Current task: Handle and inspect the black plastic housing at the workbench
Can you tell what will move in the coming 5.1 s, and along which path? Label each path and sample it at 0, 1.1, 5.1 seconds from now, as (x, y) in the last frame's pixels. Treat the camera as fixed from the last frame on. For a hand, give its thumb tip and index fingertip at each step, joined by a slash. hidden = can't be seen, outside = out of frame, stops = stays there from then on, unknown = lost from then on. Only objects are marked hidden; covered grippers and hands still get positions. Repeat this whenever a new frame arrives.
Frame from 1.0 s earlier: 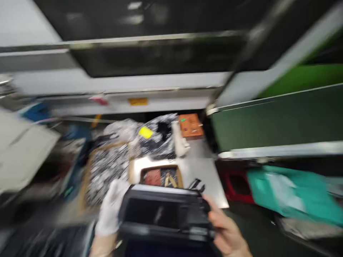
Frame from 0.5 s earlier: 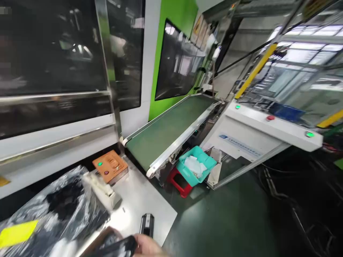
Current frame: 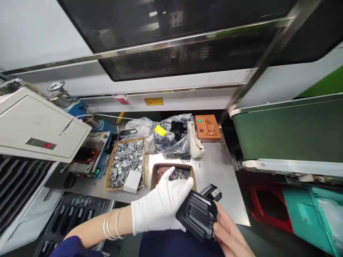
black plastic housing: (193, 213) (110, 184) hidden
left hand: (190, 234)/(195, 180) (97, 180)/(115, 171) unknown
right hand: (207, 218)/(197, 200) (171, 178)/(178, 175) (172, 176)/(173, 182)

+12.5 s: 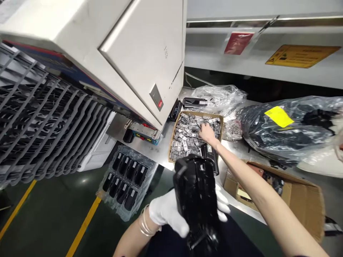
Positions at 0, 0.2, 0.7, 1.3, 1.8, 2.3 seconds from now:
black plastic housing: (197, 203) (233, 210) outside outside outside outside
grey metal clip: hidden (222, 161) hidden hidden hidden outside
left hand: (194, 251)/(225, 207) (232, 222)/(237, 192) outside outside outside outside
right hand: (195, 129)/(197, 126) (219, 161)/(215, 148) outside unknown

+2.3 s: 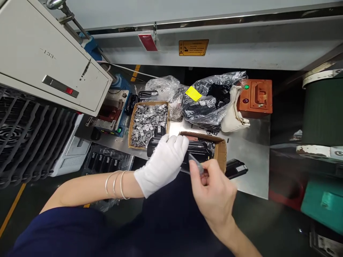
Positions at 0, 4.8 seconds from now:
black plastic housing: (185, 151) (223, 156)
grey metal clip: (196, 164) (273, 174)
left hand: (178, 154)/(184, 143) (153, 146)/(170, 142)

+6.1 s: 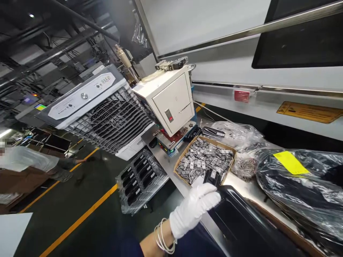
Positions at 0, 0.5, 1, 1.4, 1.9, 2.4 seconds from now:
black plastic housing: (252, 225) (257, 255) outside outside (272, 234) (270, 212)
grey metal clip: hidden outside outside outside outside (282, 227)
left hand: (219, 195)/(220, 199) (199, 200)/(202, 191) (210, 209)/(211, 209) (188, 210)/(190, 199) (200, 167)/(201, 160) (250, 224)/(282, 194)

